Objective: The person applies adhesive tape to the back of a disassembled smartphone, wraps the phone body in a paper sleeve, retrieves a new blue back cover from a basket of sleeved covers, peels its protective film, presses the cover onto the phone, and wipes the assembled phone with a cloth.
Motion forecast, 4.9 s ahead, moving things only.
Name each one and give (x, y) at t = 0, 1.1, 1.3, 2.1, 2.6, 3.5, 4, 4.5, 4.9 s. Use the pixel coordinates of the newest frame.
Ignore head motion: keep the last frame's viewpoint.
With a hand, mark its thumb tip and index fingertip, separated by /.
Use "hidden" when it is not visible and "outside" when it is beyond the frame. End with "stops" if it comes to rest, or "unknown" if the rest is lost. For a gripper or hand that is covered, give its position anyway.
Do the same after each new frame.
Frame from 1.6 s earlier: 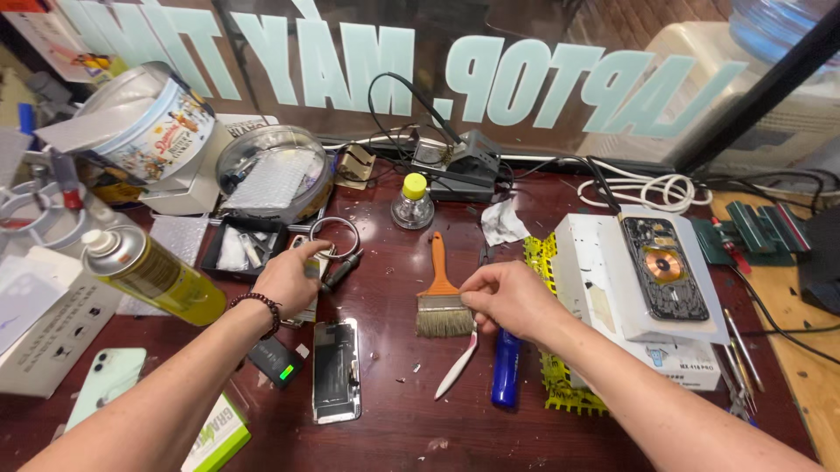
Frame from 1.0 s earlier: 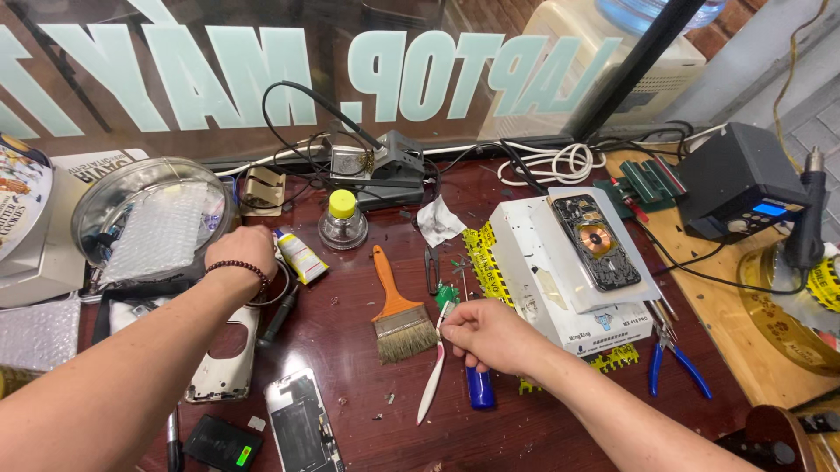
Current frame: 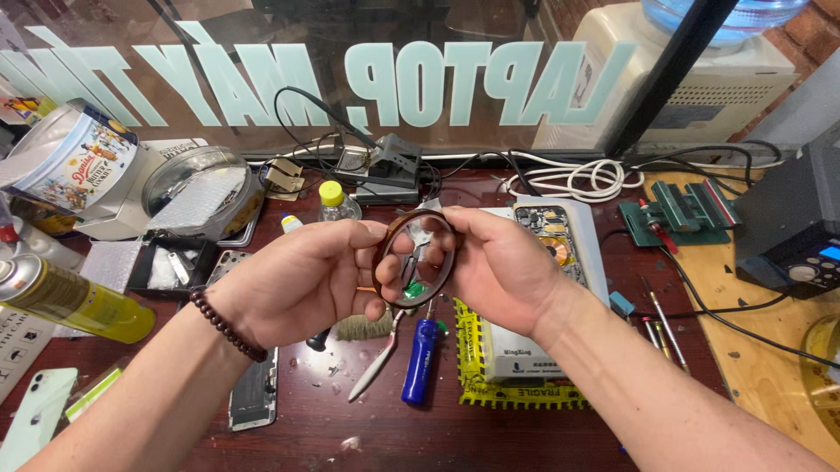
thin roll of amber tape: (415, 258) (431, 265) (445, 265) (444, 255) (438, 258) (446, 259) (436, 258) (437, 261) (418, 250)
left hand: (380, 225)/(405, 251) (416, 261)/(422, 296) (423, 261)/(432, 294) (421, 244)/(435, 276) (420, 245)/(440, 269) (423, 245)/(443, 266) (422, 243)/(433, 270) (418, 250)/(444, 268) (428, 261)/(442, 269)
right hand: (449, 208)/(432, 222) (452, 203)/(452, 234) (472, 206)/(471, 241) (474, 207)/(486, 245) (428, 201)/(438, 233) (437, 201)/(447, 237) (425, 208)/(433, 241) (434, 205)/(436, 238) (435, 244)/(431, 226)

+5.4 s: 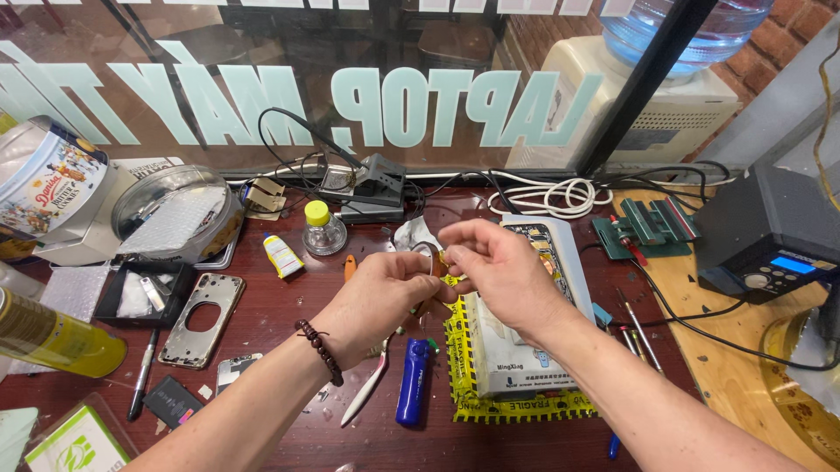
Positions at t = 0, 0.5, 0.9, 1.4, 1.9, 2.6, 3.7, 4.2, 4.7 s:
thin roll of amber tape: (428, 271) (466, 288) (538, 355) (549, 342) (523, 353) (524, 357) (515, 358) (522, 360) (545, 381)
small black thread snips: hidden hidden (403, 285) (403, 285) (403, 285) (403, 285) (403, 285) (403, 285) (376, 266)
left hand: (437, 282)/(447, 293) (474, 291)/(465, 291) (533, 306)/(541, 328) (512, 310)/(520, 318) (505, 305)/(507, 323) (501, 310)/(506, 317) (497, 313)/(501, 318) (510, 314)/(510, 321) (532, 320)/(545, 334)
right hand: (448, 252)/(439, 244) (485, 270)/(489, 269) (549, 277)/(548, 278) (498, 266)/(496, 261) (499, 269)/(497, 263) (495, 270)/(494, 263) (497, 280)/(507, 264) (407, 236)/(391, 229) (356, 304)/(355, 286)

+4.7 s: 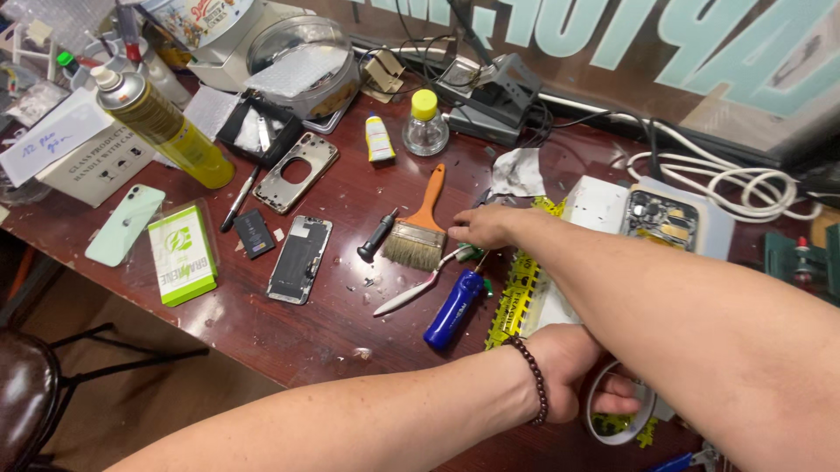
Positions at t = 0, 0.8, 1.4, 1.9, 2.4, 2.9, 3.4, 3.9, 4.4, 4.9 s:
thin roll of amber tape: (619, 401) (607, 373) (605, 346) (618, 343) (617, 345) (581, 356) (516, 312) (440, 275) (401, 229) (365, 186)
small black thread snips: (482, 202) (701, 119) (755, 310) (713, 304) (698, 301) (789, 248) (697, 279) (588, 213) (442, 209) (416, 191)
left hand: (636, 332)/(645, 354) (605, 312)/(606, 325) (593, 278)/(593, 287) (602, 271)/(602, 281) (600, 271)/(600, 282) (582, 280)/(570, 292) (507, 248)/(511, 241) (445, 228)/(454, 226) (411, 191)/(408, 180) (372, 208)/(359, 209)
right hand: (447, 232)/(453, 214) (642, 139)/(625, 136) (680, 296)/(673, 252) (653, 287)/(643, 257) (641, 282)/(629, 258) (712, 242)/(717, 207) (666, 278)/(628, 237) (553, 230)/(543, 207) (444, 205)/(450, 226) (391, 196)/(401, 207)

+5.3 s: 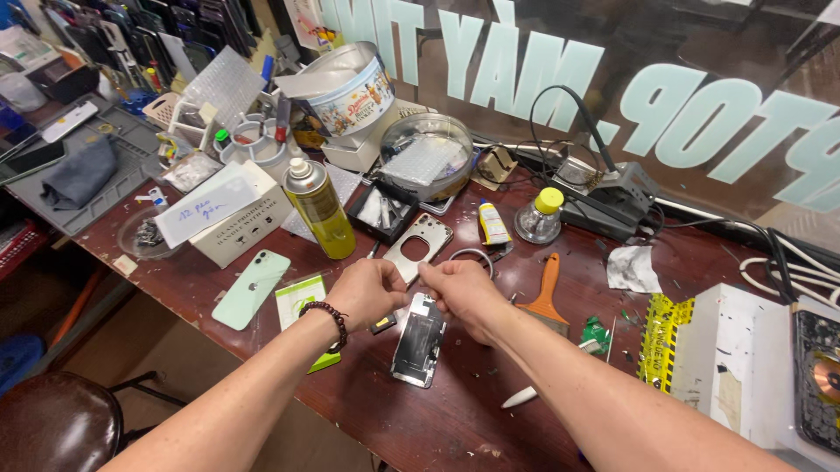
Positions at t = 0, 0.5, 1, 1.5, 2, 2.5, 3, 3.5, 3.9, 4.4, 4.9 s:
white paper sleeve with blue handwriting: (207, 206) (226, 205) (261, 215) (359, 188) (501, 284) (432, 135) (451, 143) (482, 156) (526, 174) stops
dark blue-grey phone back cover: hidden hidden hidden hidden (585, 261) (651, 299) (691, 352) (705, 414) (716, 413) (711, 371) (706, 373)
left hand: (406, 301)/(393, 301) (280, 242)/(265, 233) (287, 219)/(281, 218) (387, 211)/(381, 233) (455, 283)/(457, 289) (444, 156)/(411, 153) (501, 157)/(494, 137) (678, 380)/(686, 379) (688, 373)/(683, 365) (683, 342)/(673, 323) (674, 344)/(666, 322)
right hand: (417, 267)/(425, 288) (322, 271)/(331, 284) (296, 253)/(292, 258) (449, 160)/(449, 159) (645, 245)/(623, 246) (719, 306)/(725, 289) (792, 337)/(778, 306) (778, 405)/(760, 387) (768, 407)/(760, 386) (756, 365)/(762, 345) (748, 370)/(759, 351)

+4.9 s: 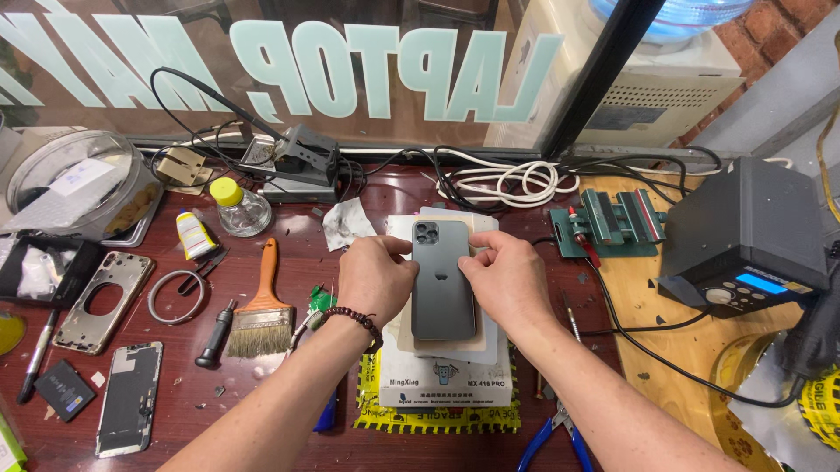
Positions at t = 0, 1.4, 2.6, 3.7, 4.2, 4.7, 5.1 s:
phone body with exposed copper coil: (442, 279) (442, 279) (442, 279) (473, 272) (498, 270) (493, 272) (480, 272)
dark blue-grey phone back cover: (442, 278) (443, 284) (445, 284) (467, 267) (488, 262) (481, 266) (469, 267)
left hand: (410, 266)/(407, 249) (416, 277)/(409, 259) (430, 266)/(405, 243) (428, 207)/(446, 216) (455, 232)/(482, 207) (438, 210)/(458, 215) (440, 234)/(453, 216)
right hand: (464, 262)/(473, 243) (455, 258)/(467, 236) (451, 257)/(468, 228) (462, 208)/(463, 192) (490, 202)/(483, 165) (465, 221)/(475, 170) (479, 212)/(494, 172)

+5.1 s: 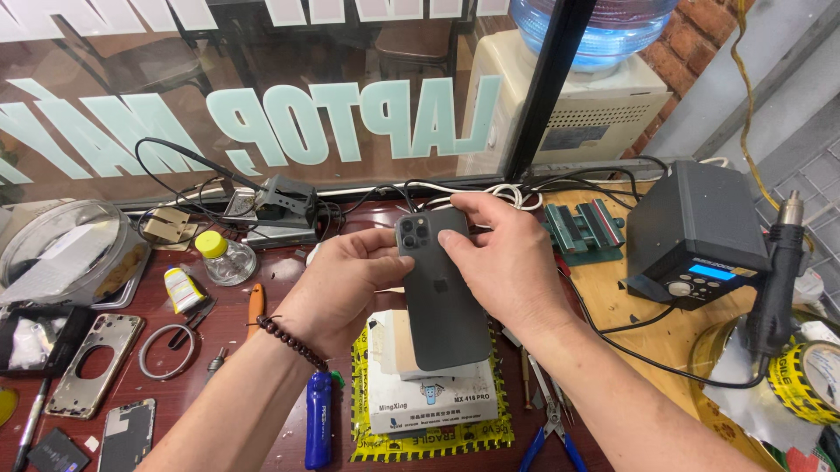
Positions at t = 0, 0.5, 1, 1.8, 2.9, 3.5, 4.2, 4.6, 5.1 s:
phone body with exposed copper coil: (441, 288) (434, 288) (437, 297) (435, 298) (440, 301) (429, 280) (420, 290) stops
left hand: (411, 261)/(423, 242) (404, 249)/(419, 240) (408, 258)/(426, 248) (408, 261)/(424, 250) (412, 254)/(431, 250) (395, 244)/(406, 233) (392, 249)/(411, 235) (390, 254)/(409, 244) (388, 256)/(408, 242)
right hand: (443, 236)/(453, 199) (452, 237)/(460, 207) (447, 243)/(462, 225) (433, 243)/(447, 222) (426, 244)/(425, 224) (400, 277)/(441, 196) (407, 286)/(429, 228) (417, 272)/(438, 214) (426, 260)/(423, 228)

